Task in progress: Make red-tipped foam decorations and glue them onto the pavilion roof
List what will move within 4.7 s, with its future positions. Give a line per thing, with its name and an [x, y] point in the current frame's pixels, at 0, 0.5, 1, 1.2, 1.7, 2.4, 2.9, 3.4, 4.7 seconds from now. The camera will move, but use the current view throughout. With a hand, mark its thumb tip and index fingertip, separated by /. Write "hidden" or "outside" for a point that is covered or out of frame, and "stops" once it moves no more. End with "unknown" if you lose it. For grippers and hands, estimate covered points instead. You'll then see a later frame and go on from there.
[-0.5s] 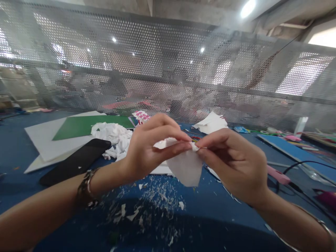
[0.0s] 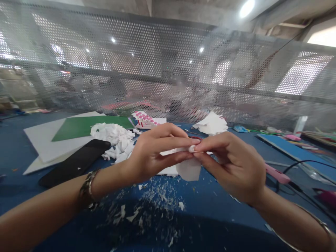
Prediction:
left hand: [195, 154]/[197, 148] [188, 140]/[184, 146] [188, 144]/[183, 149] [187, 144]/[185, 149] [186, 147]/[185, 152] [191, 152]/[187, 151] [189, 145]/[190, 149] [187, 141]/[186, 146] [190, 146]/[188, 148]
right hand: [195, 151]/[197, 156] [186, 151]/[186, 142] [189, 149]/[185, 149] [192, 148]/[188, 150] [192, 145]/[191, 152] [192, 146]/[193, 154] [193, 143]/[193, 150] [188, 147]/[188, 147] [190, 143]/[192, 146]

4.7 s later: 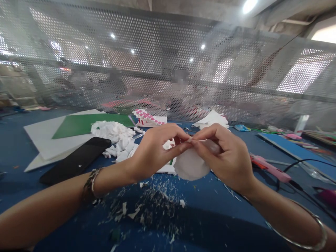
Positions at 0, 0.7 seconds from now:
left hand: [193, 144]/[191, 147] [192, 144]/[197, 150]
right hand: [193, 141]/[196, 144] [197, 147]/[208, 146]

